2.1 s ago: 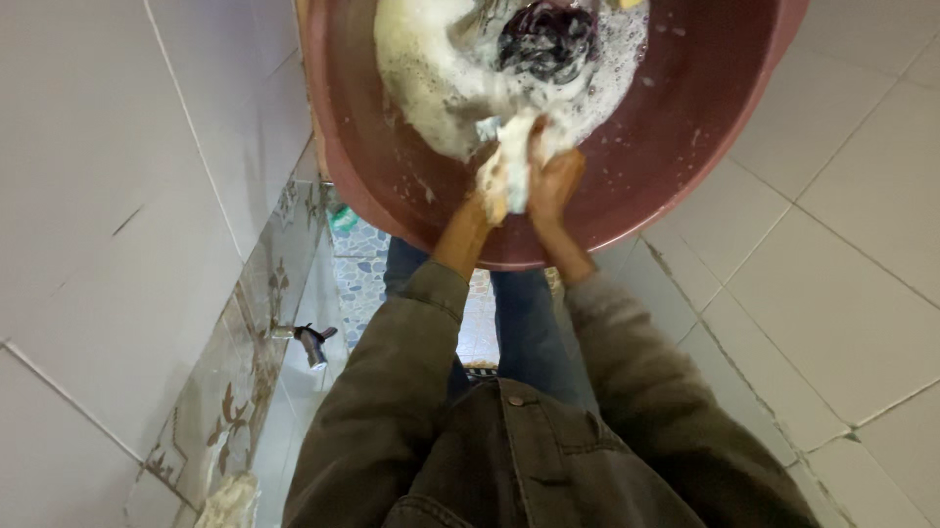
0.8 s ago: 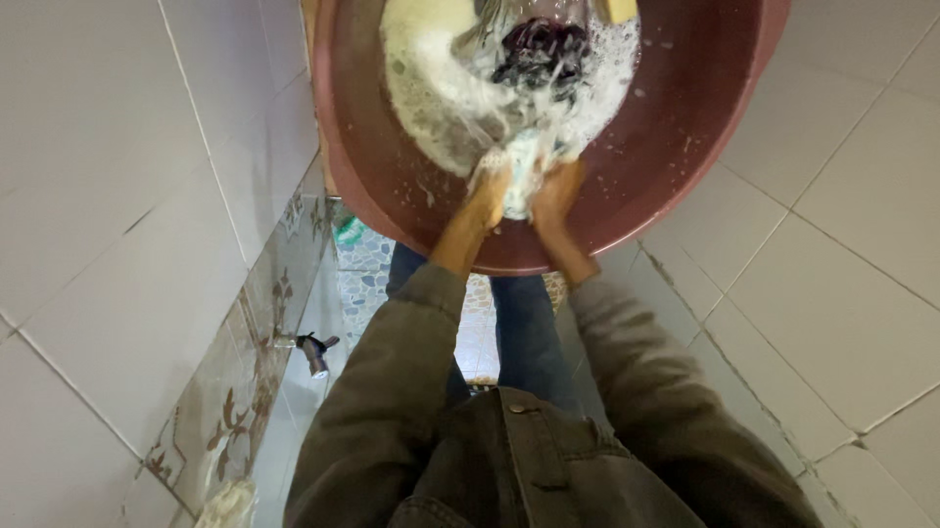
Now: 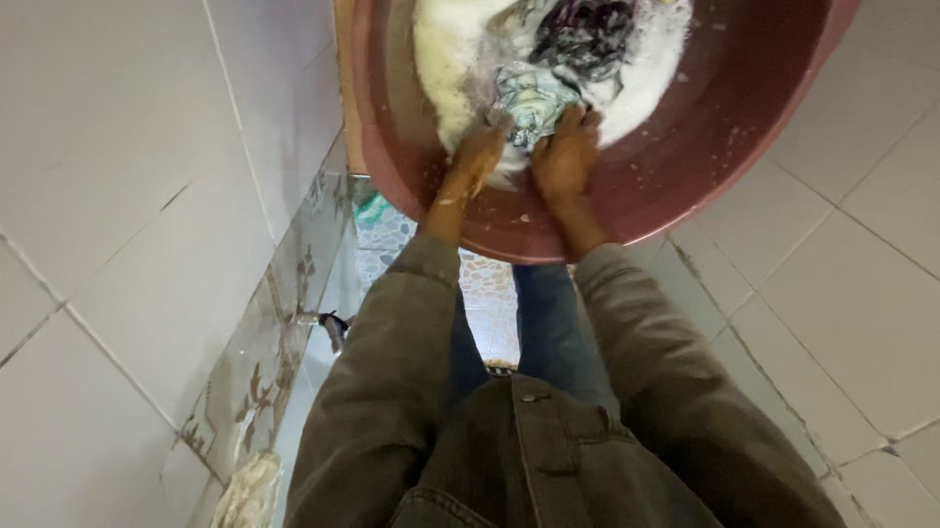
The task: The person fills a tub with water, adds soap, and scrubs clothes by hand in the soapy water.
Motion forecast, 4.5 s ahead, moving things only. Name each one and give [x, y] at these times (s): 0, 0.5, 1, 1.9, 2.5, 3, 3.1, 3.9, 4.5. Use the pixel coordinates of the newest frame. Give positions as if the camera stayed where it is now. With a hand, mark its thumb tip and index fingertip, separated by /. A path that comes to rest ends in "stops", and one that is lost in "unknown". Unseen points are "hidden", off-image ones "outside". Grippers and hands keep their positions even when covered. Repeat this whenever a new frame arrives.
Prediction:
blue and white patterned cloth: [530, 103] [526, 125] [529, 107] [549, 150] [510, 119] [517, 115] [517, 115] [543, 116] [599, 172]
yellow soap bar: outside outside outside outside hidden hidden hidden [586, 125] [577, 147]
left hand: [511, 128]/[505, 103] [543, 138]/[555, 121] [508, 105]/[497, 74] [546, 157]/[557, 137] [507, 91]/[509, 59] [467, 102]/[473, 70] [467, 100]/[476, 67] [535, 136]/[524, 114] [598, 203]/[593, 180]
right hand: [548, 142]/[564, 118] [508, 157]/[501, 147] [515, 161]/[556, 115] [564, 125]/[577, 119] [538, 99]/[533, 95] [641, 9]/[652, 9] [658, 14]/[659, 10] [571, 110]/[584, 116] [576, 123]/[561, 123]

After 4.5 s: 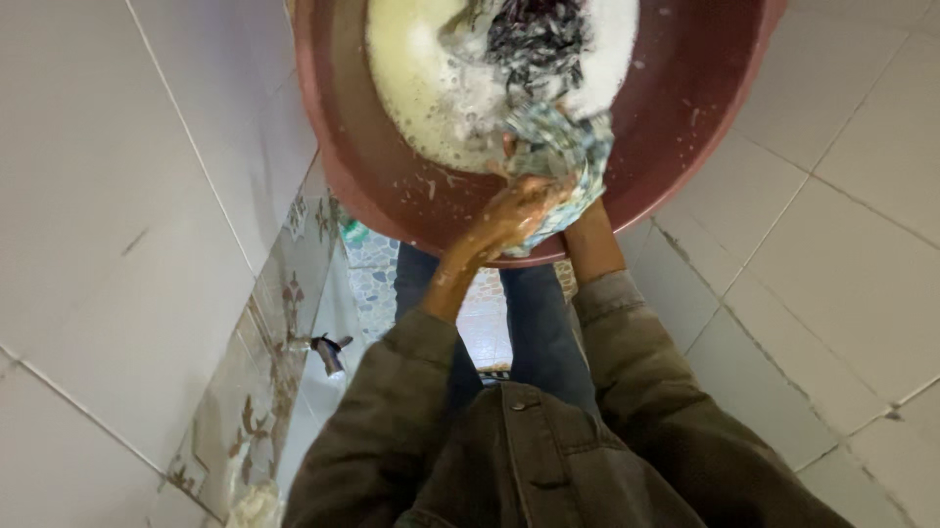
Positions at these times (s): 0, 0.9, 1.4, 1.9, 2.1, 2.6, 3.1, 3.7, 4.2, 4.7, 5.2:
blue and white patterned cloth: [566, 164] [511, 140] [534, 158] [517, 143] [503, 132] [519, 168] [505, 178] [488, 111] [489, 151] [485, 111] [514, 118]
yellow soap bar: [542, 142] [514, 198] [573, 162] [587, 146] [497, 214] [546, 167] [625, 41] stops
left hand: [566, 195]/[560, 173] [544, 187]/[537, 164] [552, 189]/[556, 180] [458, 139]/[484, 131] [475, 151]/[504, 132] [517, 191]/[527, 160] [503, 185]/[508, 147] [451, 98]/[426, 70] [490, 123]/[507, 117] [457, 90]/[428, 67] [465, 105]/[435, 96]
right hand: [537, 118]/[524, 119] [515, 186]/[512, 165] [558, 135]/[555, 140] [575, 130]/[562, 121] [471, 197]/[488, 180] [567, 128]/[552, 122] [521, 116]/[500, 125] [501, 135]/[544, 102] [491, 157]/[504, 141] [497, 150]/[530, 119] [556, 132]/[575, 104]

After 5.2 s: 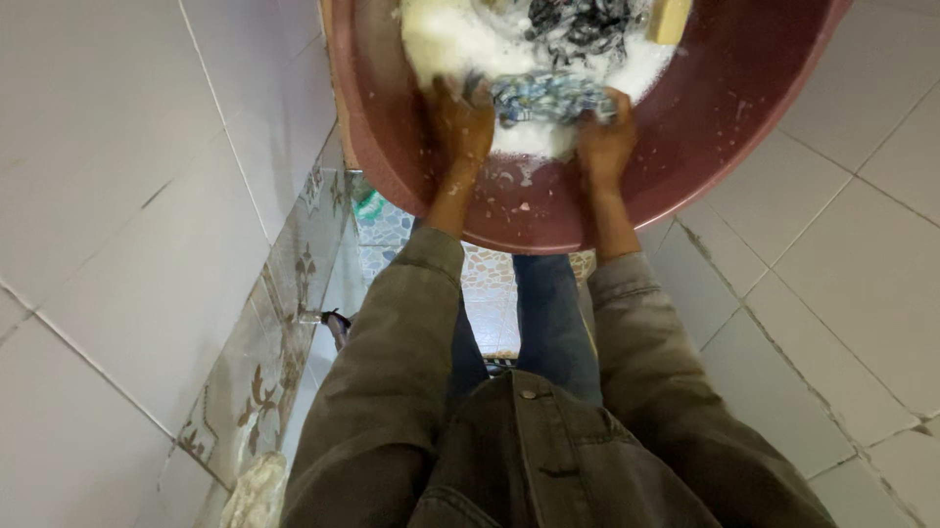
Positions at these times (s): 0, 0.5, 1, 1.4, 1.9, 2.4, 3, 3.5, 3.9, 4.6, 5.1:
blue and white patterned cloth: [540, 98] [516, 132] [530, 136] [520, 74] [493, 104] [544, 143] [528, 123] stops
yellow soap bar: [668, 19] [668, 19] [668, 19] [668, 19] [668, 19] [668, 19] [668, 19] [576, 93] [629, 122] [550, 124] [642, 181]
black sock: [579, 25] [579, 25] [579, 25] [579, 25] [579, 25] [579, 25] [579, 25] [540, 50] [484, 83] [460, 129] [525, 123]
black sock: hidden hidden hidden hidden hidden hidden hidden hidden [516, 51] [520, 56] [619, 94]
left hand: [490, 82]/[458, 71] [509, 86]/[524, 104] [507, 99]/[534, 103] [460, 66]/[435, 66] [495, 89]/[494, 104] [524, 111]/[534, 122] [509, 71]/[481, 67] [534, 78]/[501, 69] [499, 107]/[495, 114] [475, 144]/[460, 142] [525, 111]/[547, 126]
right hand: [583, 115]/[606, 86] [503, 165]/[505, 144] [525, 140]/[530, 133] [578, 83]/[600, 75] [490, 157]/[507, 137] [514, 152]/[542, 131] [610, 74]/[648, 46] [578, 70]/[577, 62] [637, 76]/[633, 74] [545, 81]/[538, 80] [645, 120]/[645, 138]

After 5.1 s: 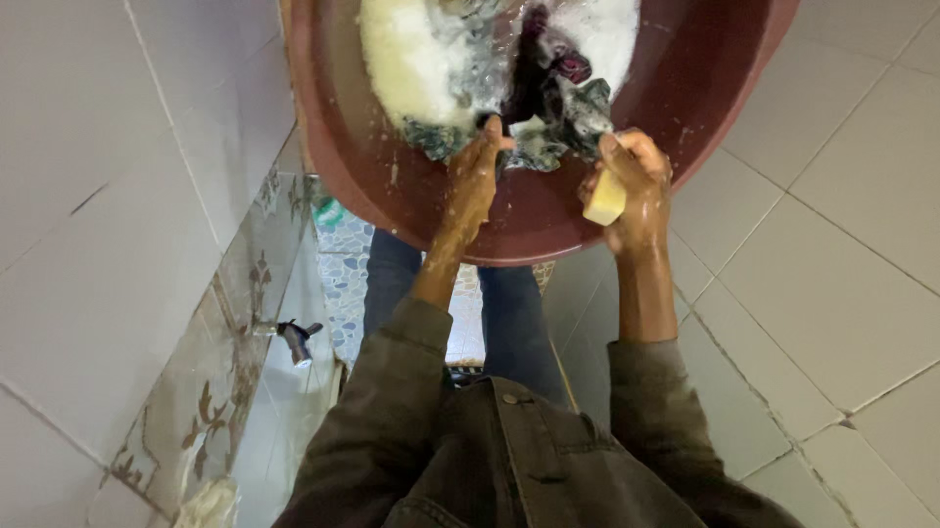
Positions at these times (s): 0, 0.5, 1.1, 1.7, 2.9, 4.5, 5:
yellow soap bar: [607, 195] [555, 249] [600, 117] [535, 228] [514, 150] hidden [504, 51]
black sock: [495, 135] [534, 143] [490, 136] [511, 133] [495, 112] [376, 66] [362, 34]
black sock: [585, 111] hidden hidden hidden hidden hidden [497, 75]
dark maroon garment: [543, 62] [543, 62] [560, 75] [598, 89] stops
left hand: [494, 123]/[514, 138] [531, 176]/[520, 163] [483, 175]/[490, 167] [503, 160]/[502, 162] [497, 159]/[501, 135] [408, 96]/[390, 63] [395, 66]/[377, 42]
right hand: [609, 136]/[608, 154] [516, 229]/[519, 224] [611, 75]/[607, 83] [522, 203]/[518, 198] [508, 131]/[516, 110] unknown

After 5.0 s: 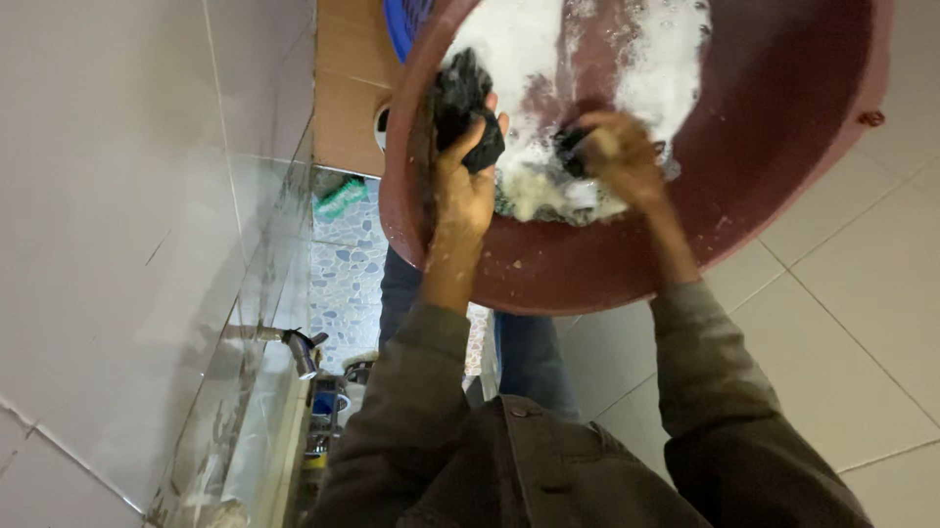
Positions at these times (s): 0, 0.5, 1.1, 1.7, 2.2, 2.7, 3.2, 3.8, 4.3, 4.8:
yellow soap bar: [599, 145] [601, 179] [605, 229] [629, 245] [650, 257] [617, 317] [667, 252] [616, 273] [607, 277] [602, 293]
black sock: [467, 111] [495, 76] [583, 152] [591, 229] [607, 190] [597, 202] [605, 226] [574, 222] [566, 235] [585, 227]
black sock: [574, 150] [593, 133] hidden hidden hidden hidden hidden hidden hidden hidden
left hand: [476, 126]/[455, 92] [481, 68]/[482, 44] [569, 175]/[577, 160] [563, 246]/[542, 190] [576, 232]/[583, 202] [539, 208]/[550, 195] [581, 251]/[582, 212] [568, 235]/[574, 190] [551, 229]/[565, 192] [554, 234]/[576, 198]
right hand: [585, 131]/[583, 119] [523, 33]/[519, 20] [590, 188]/[590, 169] [649, 193]/[642, 175] [642, 220]/[633, 201] [606, 280]/[594, 261] [648, 226]/[637, 212] [602, 232]/[595, 223] [597, 237]/[593, 241] [591, 265]/[595, 240]

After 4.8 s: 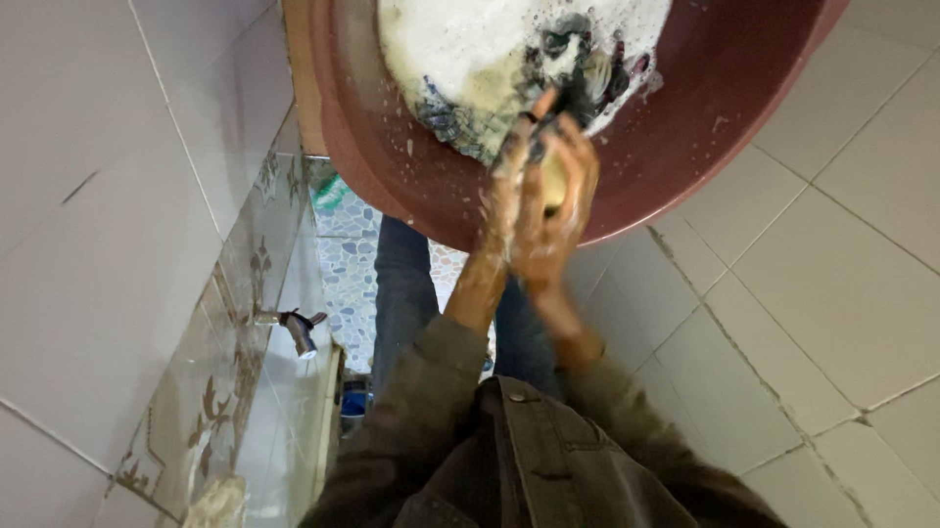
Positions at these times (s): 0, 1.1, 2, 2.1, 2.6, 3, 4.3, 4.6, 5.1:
yellow soap bar: [552, 185] [664, 119] [595, 208] [601, 199] [629, 134] [649, 30] stops
black sock: [538, 129] [589, 169] [547, 168] [549, 167] [565, 198] [533, 149] [541, 156] [545, 125] [497, 119]
black sock: hidden hidden hidden hidden hidden hidden [614, 163] [629, 169] [629, 86]
left hand: [508, 147]/[530, 106] [548, 169]/[554, 143] [564, 176]/[559, 154] [561, 176]/[553, 149] [572, 209]/[565, 174] [527, 144]/[521, 115] [488, 125]/[506, 128] [527, 124]/[520, 124] [551, 165]/[546, 149]
right hand: [543, 162]/[548, 139] [640, 98]/[620, 98] [600, 149]/[579, 139] [589, 165]/[573, 151] [612, 110]/[600, 104] [572, 142]/[560, 124] [647, 186]/[636, 134] [652, 199]/[644, 124] [581, 167]/[565, 140]

